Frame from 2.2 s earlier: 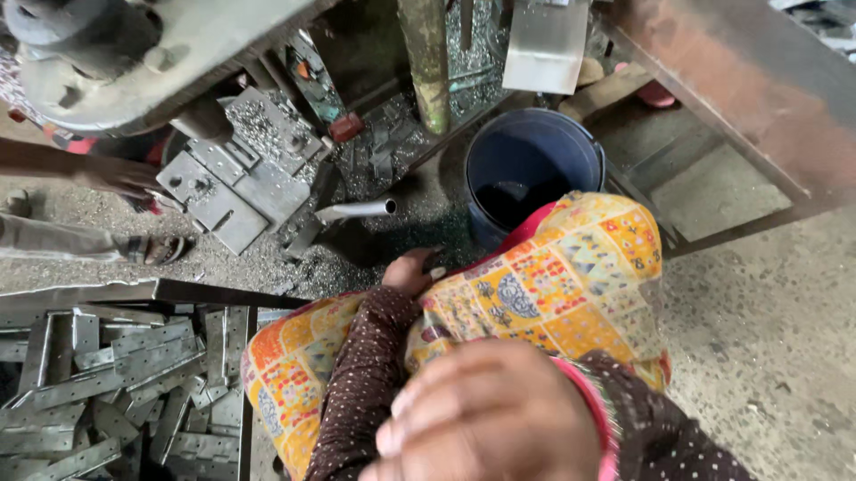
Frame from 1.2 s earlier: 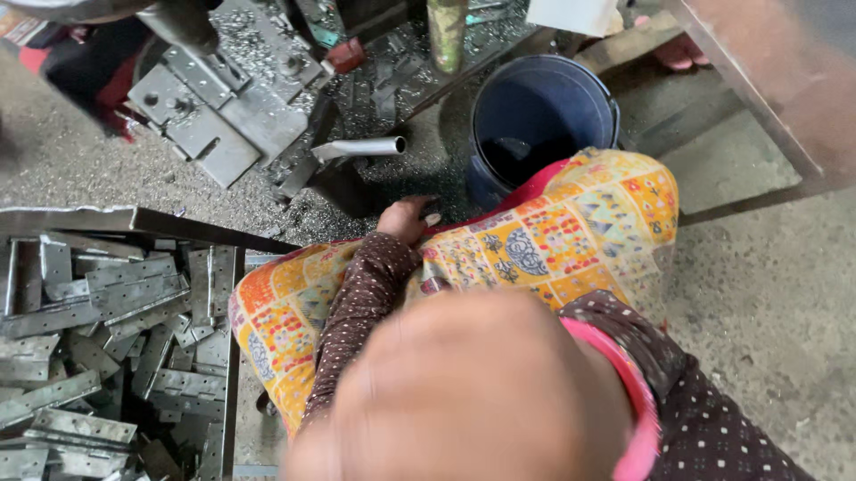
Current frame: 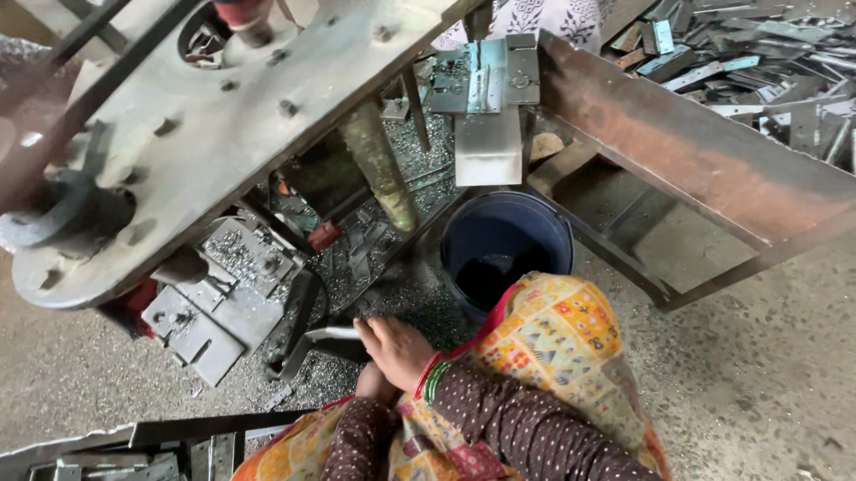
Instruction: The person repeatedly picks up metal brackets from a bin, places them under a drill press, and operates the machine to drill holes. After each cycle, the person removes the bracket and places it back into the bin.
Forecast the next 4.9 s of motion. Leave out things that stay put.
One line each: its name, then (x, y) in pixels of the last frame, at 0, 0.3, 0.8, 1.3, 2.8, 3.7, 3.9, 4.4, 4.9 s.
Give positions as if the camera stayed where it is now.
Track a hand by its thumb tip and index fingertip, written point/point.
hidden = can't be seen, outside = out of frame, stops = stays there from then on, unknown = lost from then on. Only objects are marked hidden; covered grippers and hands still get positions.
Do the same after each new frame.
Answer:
metal drill press lever: (337, 333) (341, 325) (326, 330) (325, 337) (330, 334) (311, 348) (307, 351) (330, 332) (335, 333)
steel hinge bracket: hidden hidden hidden hidden outside outside (161, 403) (255, 299) (235, 298)
left hand: (406, 364)/(407, 354) (402, 359)/(407, 344) (357, 416)/(350, 385) outside outside/(95, 470) outside (170, 414)/(170, 421) (282, 318)/(261, 299) (269, 317)/(245, 307)
right hand: (375, 346)/(360, 319) (371, 340)/(357, 313) (361, 347)/(345, 314) (369, 349)/(348, 320) (371, 341)/(353, 321) (354, 358)/(334, 334) (352, 363)/(330, 338) (360, 348)/(338, 320) (367, 343)/(361, 321)

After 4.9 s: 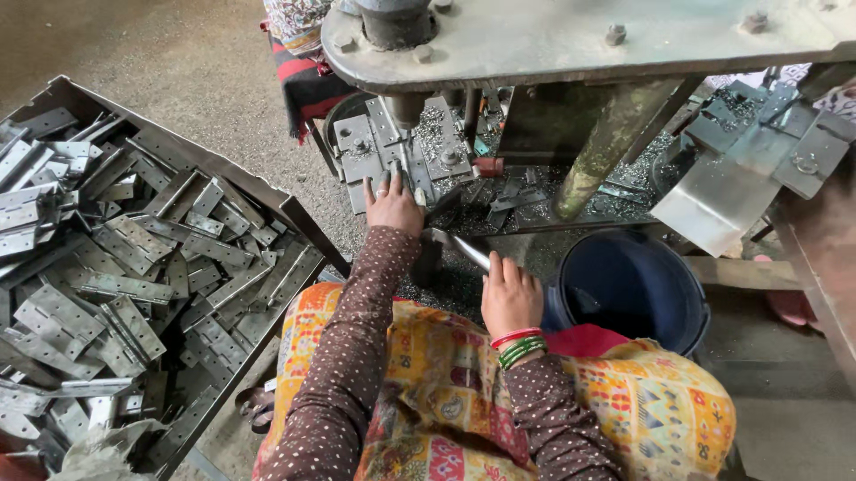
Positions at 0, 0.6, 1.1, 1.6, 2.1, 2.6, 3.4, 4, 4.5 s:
metal drill press lever: (472, 251) (480, 259) (470, 265) (468, 274) (469, 276) (471, 261) stops
steel hinge bracket: (407, 171) (405, 172) (405, 171) (398, 163) (400, 153) (391, 138) (421, 198) (400, 180) (409, 177)
left hand: (421, 204)/(407, 184) (412, 201)/(405, 182) (413, 199)/(409, 181) (408, 205)/(405, 198) (409, 185)/(410, 175) (393, 178)/(397, 167) (419, 224)/(419, 211) (404, 195)/(401, 170) (426, 209)/(412, 182)
right hand: (487, 278)/(496, 257) (495, 290)/(510, 278) (487, 301)/(506, 282) (484, 331)/(504, 296) (480, 325)/(498, 287) (479, 305)/(502, 276) (489, 286)/(496, 261) stops

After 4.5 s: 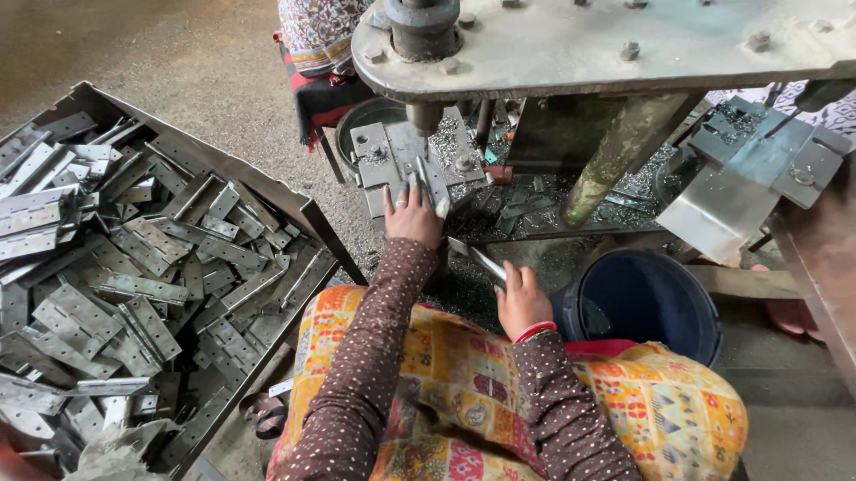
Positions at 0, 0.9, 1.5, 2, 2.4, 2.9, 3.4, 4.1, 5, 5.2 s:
steel hinge bracket: (423, 178) (420, 173) (412, 152) (414, 156) (416, 167) (417, 142) (412, 143) (407, 138) stops
left hand: (438, 209)/(424, 183) (422, 199)/(416, 183) (418, 184)/(416, 165) (459, 264)/(447, 232) (423, 200)/(421, 183) (423, 186)/(423, 176) (413, 171)/(414, 160) (408, 171)/(409, 166) (319, 285)/(304, 264) (310, 284)/(296, 275)
right hand: (499, 290)/(506, 264) (506, 297)/(510, 292) (496, 312)/(511, 286) (490, 286)/(511, 272) (488, 297)/(509, 276) (495, 318)/(513, 289) (494, 306)/(511, 279) (503, 315)/(509, 295) (499, 286)/(503, 261) (500, 283)/(503, 258)

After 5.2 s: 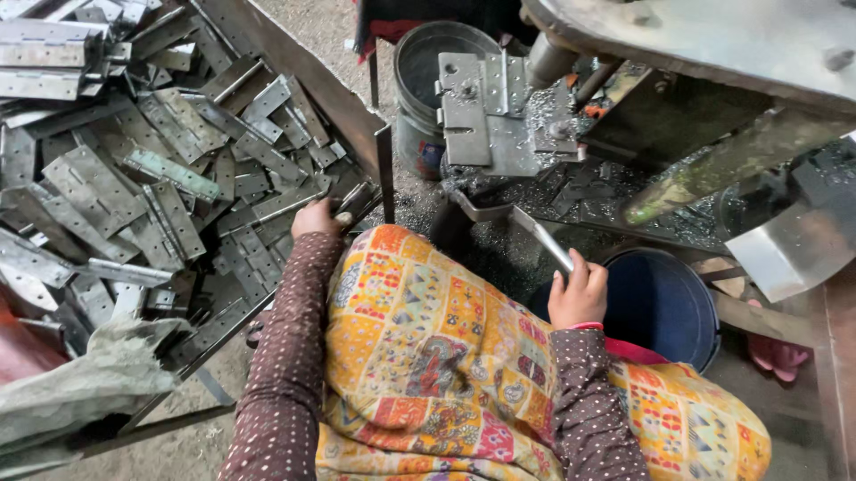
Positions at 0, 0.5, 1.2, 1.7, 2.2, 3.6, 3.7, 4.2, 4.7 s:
metal drill press lever: (546, 240) (543, 244) (544, 248) (547, 249) (541, 248) (523, 253) (520, 255) (530, 249) (530, 239)
steel hinge bracket: (346, 200) (429, 130) (475, 141) (484, 145) (503, 142) (496, 106) (497, 102) (502, 107) (495, 97)
left hand: (346, 218)/(333, 204) (417, 159)/(396, 133) (462, 158)/(461, 144) (478, 177)/(473, 150) (506, 173)/(500, 150) (494, 144)/(491, 132) (496, 147)/(493, 132) (496, 152)/(496, 139) (488, 144)/(485, 138)
right hand: (557, 275)/(572, 252) (552, 278)/(569, 255) (550, 279)/(567, 255) (550, 278)/(567, 256) (548, 282)/(565, 262) (521, 302)/(553, 280) (515, 312)/(547, 285) (528, 297)/(557, 281) (530, 285)/(558, 267)

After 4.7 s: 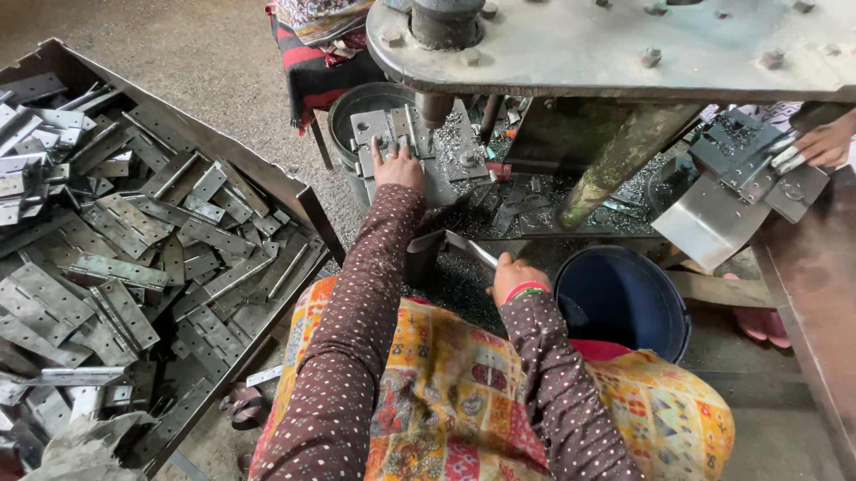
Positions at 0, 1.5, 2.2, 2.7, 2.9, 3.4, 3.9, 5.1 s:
metal drill press lever: (479, 251) (486, 259) (483, 257) (481, 263) (480, 265) (474, 270) (482, 259) (479, 251)
steel hinge bracket: (409, 132) (407, 166) (425, 164) (425, 160) (426, 155) (415, 155) (419, 153) (410, 137)
left hand: (415, 175)/(413, 170) (411, 192)/(392, 152) (437, 200)/(425, 169) (436, 195)/(424, 181) (438, 197)/(424, 178) (420, 179)/(417, 162) (422, 185)/(416, 166) (413, 172)/(415, 165)
right hand: (490, 295)/(512, 271) (496, 284)/(506, 262) (504, 295)/(513, 279) (506, 291)/(517, 279) (504, 307)/(516, 292) (496, 301)/(518, 295) (496, 299)/(514, 281) (489, 294)/(510, 272)

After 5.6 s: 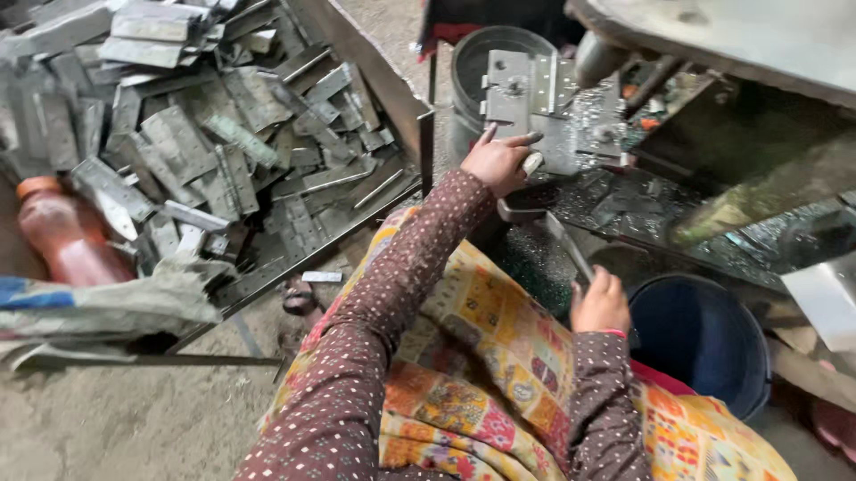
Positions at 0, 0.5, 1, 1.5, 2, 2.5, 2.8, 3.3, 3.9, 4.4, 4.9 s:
metal drill press lever: (568, 247) (570, 240) (575, 244) (567, 244) (606, 215) (606, 215) (606, 215) (606, 215) (603, 216) (588, 230) (571, 249)
steel hinge bracket: (325, 178) (329, 180) (334, 153) (538, 137) (552, 157) (552, 157) (552, 157) (552, 157) (559, 147) (555, 123) (551, 126)
left hand: (514, 166)/(527, 150) (333, 214)/(321, 170) (352, 164)/(338, 137) (540, 158)/(530, 144) (571, 269)/(567, 256) (571, 286)/(566, 276) (565, 296)/(569, 279) (575, 293)/(567, 281) (550, 186)/(544, 161) (544, 150)/(547, 128) (543, 149)/(545, 128)
right hand: (574, 287)/(596, 269) (579, 276)/(599, 258) (581, 274)/(598, 259) (574, 278)/(595, 255) (573, 288)/(580, 277) (545, 283)/(551, 273) (545, 280)/(553, 275) (670, 303)/(681, 303) (603, 235)/(624, 219) (589, 253)/(609, 260) (582, 283)/(600, 280)

